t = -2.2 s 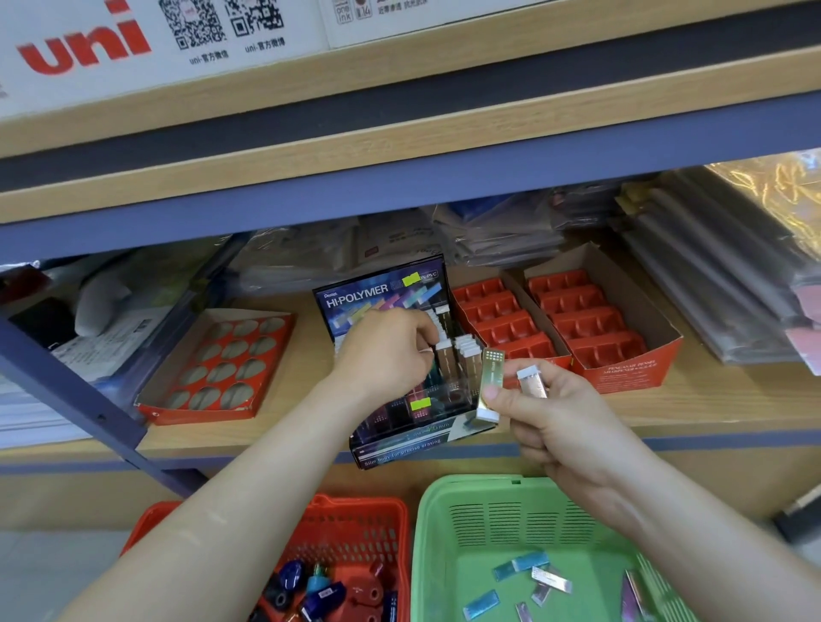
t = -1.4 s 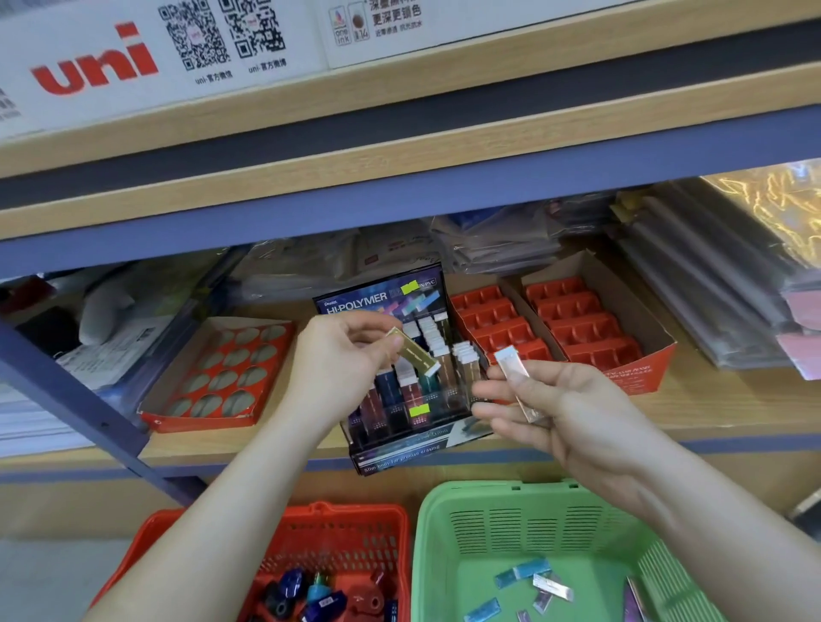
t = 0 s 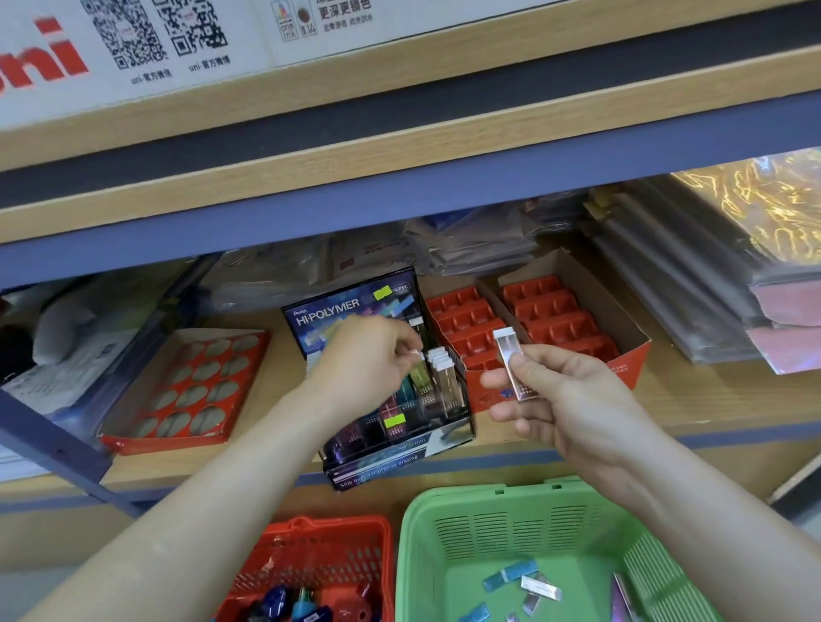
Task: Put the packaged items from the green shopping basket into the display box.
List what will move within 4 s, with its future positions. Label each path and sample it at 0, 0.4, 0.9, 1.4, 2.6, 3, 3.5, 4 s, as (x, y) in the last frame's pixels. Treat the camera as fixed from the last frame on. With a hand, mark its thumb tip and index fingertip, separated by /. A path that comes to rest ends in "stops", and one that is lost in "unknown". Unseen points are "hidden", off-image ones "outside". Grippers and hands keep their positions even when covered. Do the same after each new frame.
olive-gold packaged eraser: (419, 373) (421, 376) (418, 327) hidden hidden hidden hidden hidden
bronze packaged eraser: (514, 363) (501, 364) (514, 348) (488, 350) (384, 325) (423, 334) (428, 343) (428, 343)
left hand: (418, 348)/(421, 343) (423, 351)/(425, 341) (413, 303)/(416, 297) (435, 293)/(437, 306) (371, 310)/(372, 310) (422, 318)/(423, 320) (390, 295)/(408, 297) outside/(514, 597)
right hand: (506, 358)/(492, 355) (499, 385)/(490, 360) (507, 364)/(505, 345) (496, 373)/(498, 360) (458, 413)/(439, 364) (465, 410)/(438, 347) (507, 407)/(484, 390) outside/(611, 595)

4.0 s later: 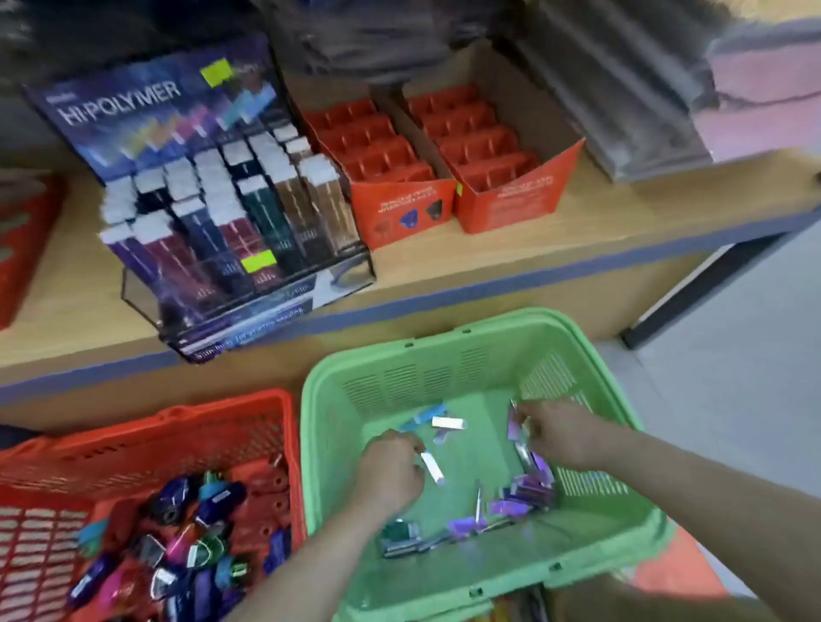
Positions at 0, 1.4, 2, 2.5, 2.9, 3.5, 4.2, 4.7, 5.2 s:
pink packaged eraser: hidden (463, 444) (438, 419) (318, 363) (112, 228) (177, 279) (115, 252) hidden hidden
pink packaged eraser: hidden (486, 413) (445, 332) (359, 294) (353, 246) (336, 261) (298, 337) (117, 227) (182, 280)
bronze packaged eraser: hidden hidden hidden hidden (398, 267) (389, 273) (381, 281) (376, 287) (347, 283)
pink packaged eraser: hidden hidden hidden (414, 290) (425, 262) (416, 263) (389, 265) (400, 283) (418, 276)
left hand: (414, 462)/(427, 439) (463, 443)/(464, 452) (428, 413)/(434, 400) (281, 332)/(281, 321) (66, 192)/(70, 189) (166, 254)/(156, 239) (312, 296)/(308, 274) (85, 205)/(61, 181) (167, 266)/(148, 243)
right hand: (532, 439)/(514, 419) (484, 425)/(480, 429) (422, 343)/(436, 366) (319, 350)/(340, 365) (321, 298)/(316, 282) (338, 291)/(315, 285) (283, 344)/(311, 325) (308, 286)/(297, 261) (313, 276)/(306, 269)

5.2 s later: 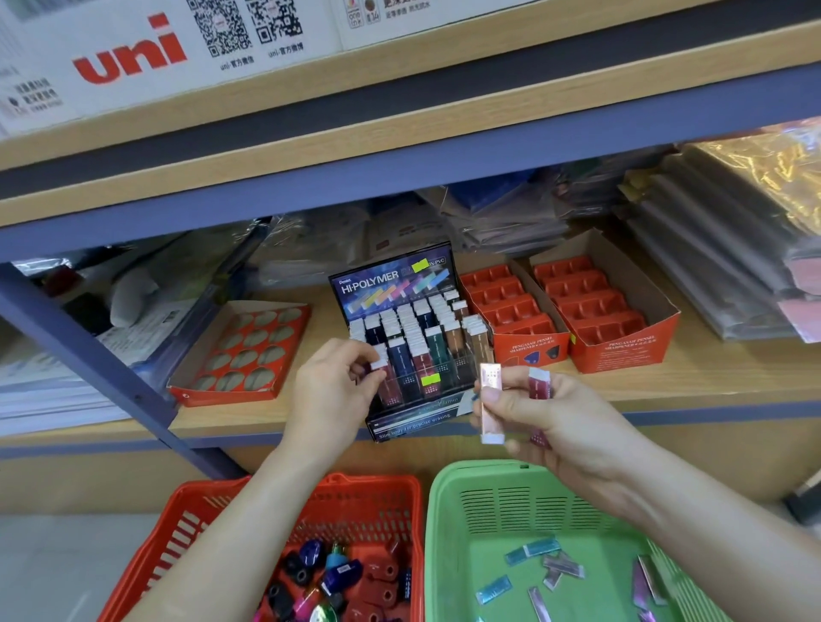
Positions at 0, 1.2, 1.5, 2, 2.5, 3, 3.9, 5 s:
bronze packaged eraser: (491, 403) (472, 391) (447, 324) (452, 333) (458, 343) (458, 343) hidden hidden
pink packaged eraser: (540, 407) (544, 384) (542, 381) (543, 368) (475, 391) (368, 364) (366, 338) hidden
left hand: (380, 375)/(376, 362) (453, 379)/(450, 363) (438, 303)/(445, 300) (458, 327)/(459, 310) (470, 392)/(462, 377) (356, 349)/(359, 336) (358, 317)/(369, 304) (358, 300)/(358, 283)
right hand: (476, 397)/(472, 393) (489, 404)/(492, 387) (528, 379)/(511, 358) (530, 365)/(524, 347) (483, 393)/(483, 383) (490, 400)/(468, 367) (461, 360)/(446, 331) (471, 289)/(457, 279)

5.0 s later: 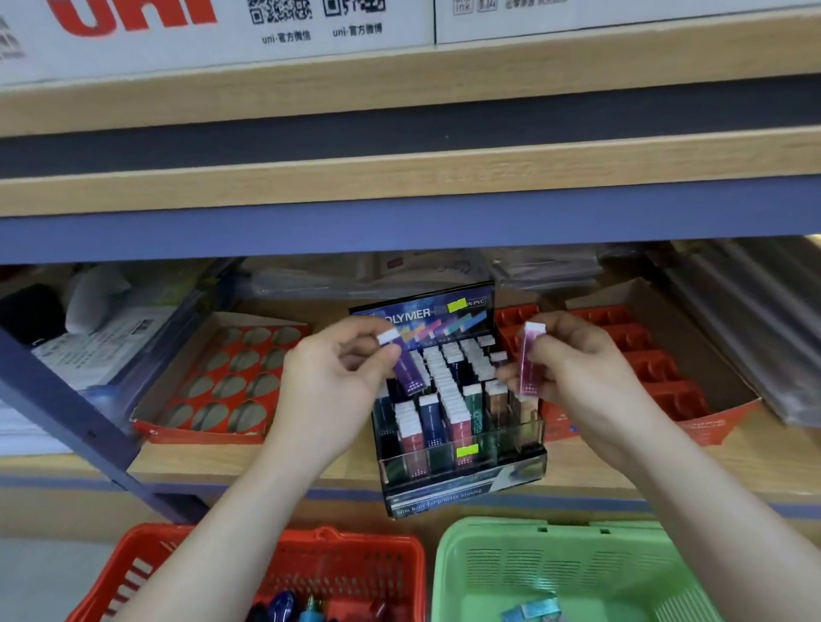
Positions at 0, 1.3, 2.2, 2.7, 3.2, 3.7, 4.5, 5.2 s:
magenta packaged eraser: (530, 359) (586, 386) (585, 397) (558, 405) (522, 416) (498, 411) (457, 425) (380, 410)
purple packaged eraser: (403, 360) (547, 376) (459, 352) (425, 349) (390, 345) (393, 370) (396, 378) (398, 384)
left hand: (394, 351)/(399, 332) (470, 355)/(465, 351) (453, 328)/(455, 321) (466, 351)/(471, 353) (374, 324)/(385, 320) (389, 348)/(392, 337) (447, 410)/(452, 380) (376, 398)/(380, 369)
right hand: (528, 348)/(515, 336) (546, 384)/(551, 374) (582, 380)/(555, 347) (555, 391)/(552, 363) (522, 398)/(532, 388) (503, 401)/(520, 394) (456, 412)/(463, 386) (521, 449)/(523, 391)

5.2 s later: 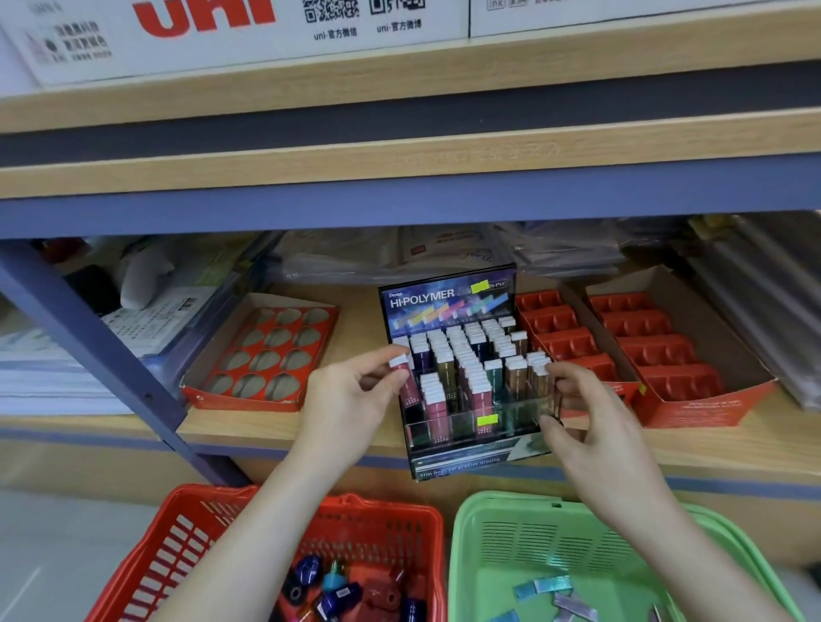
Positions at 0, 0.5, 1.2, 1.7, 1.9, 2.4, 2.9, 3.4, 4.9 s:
blue packaged eraser: hidden hidden outside outside outside outside outside (564, 583) (461, 393)
bronze packaged eraser: hidden hidden hidden hidden hidden hidden outside (579, 595) (602, 468)
purple packaged eraser: hidden hidden outside outside outside outside outside outside (673, 515)
pink and gold pair of packaged erasers: hidden hidden hidden hidden hidden hidden hidden (622, 581) (633, 443)
left hand: (403, 369)/(407, 342) (409, 385)/(415, 364) (537, 588)/(556, 587) outside outside outside outside (578, 603)/(594, 608) (458, 367)/(458, 370)
right hand: (538, 419)/(541, 366) (544, 420)/(540, 366) outside/(652, 606) outside outside outside outside (607, 605)/(601, 601) (592, 454)/(572, 454)

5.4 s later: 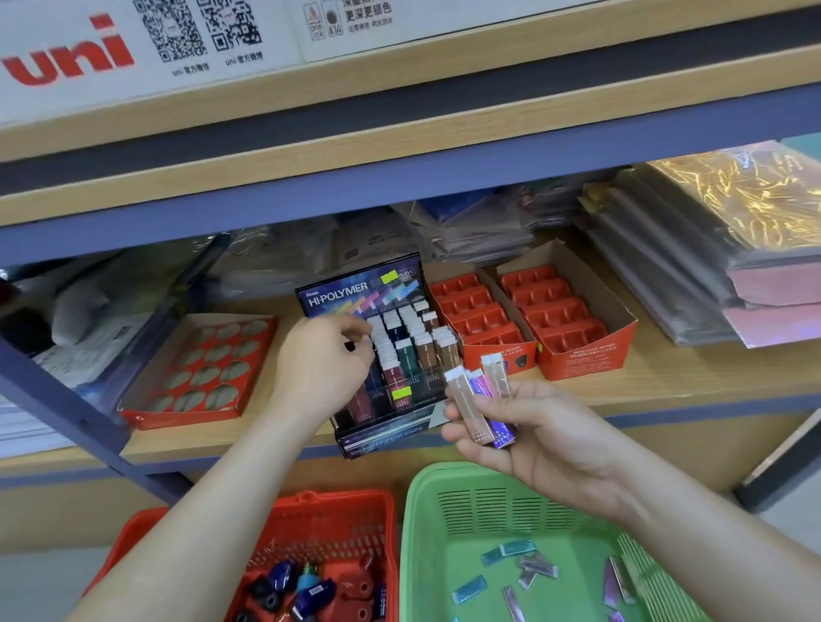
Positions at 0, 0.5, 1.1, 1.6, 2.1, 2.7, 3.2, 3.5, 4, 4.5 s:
bronze packaged eraser: (470, 405) (430, 369) (428, 355) (428, 356) (428, 357) (428, 357) (428, 357) (428, 357) (428, 357) hidden
purple packaged eraser: (491, 410) (504, 414) (507, 382) (476, 400) (352, 346) (356, 343) (408, 349) (384, 316) (351, 300) (352, 323)
pink and gold pair of packaged erasers: (496, 385) (512, 387) (529, 375) (511, 388) (487, 387) (474, 389) (473, 364) (494, 355) (484, 371) (400, 324)
left hand: (365, 336)/(375, 333) (411, 352)/(406, 345) (431, 344)/(424, 335) (466, 376)/(466, 371) (340, 327)/(346, 320) (339, 323)/(348, 322) (386, 328)/(386, 322) (374, 299)/(377, 297) (335, 284)/(338, 277) (332, 303)/(337, 303)
right hand: (466, 403)/(443, 402) (481, 404)/(462, 401) (497, 388)/(480, 377) (469, 395)/(459, 390) (467, 384)/(452, 398) (453, 399)/(443, 399) (454, 369)/(444, 373) (477, 347)/(474, 363) (464, 373)/(454, 377) (364, 334)/(370, 346)

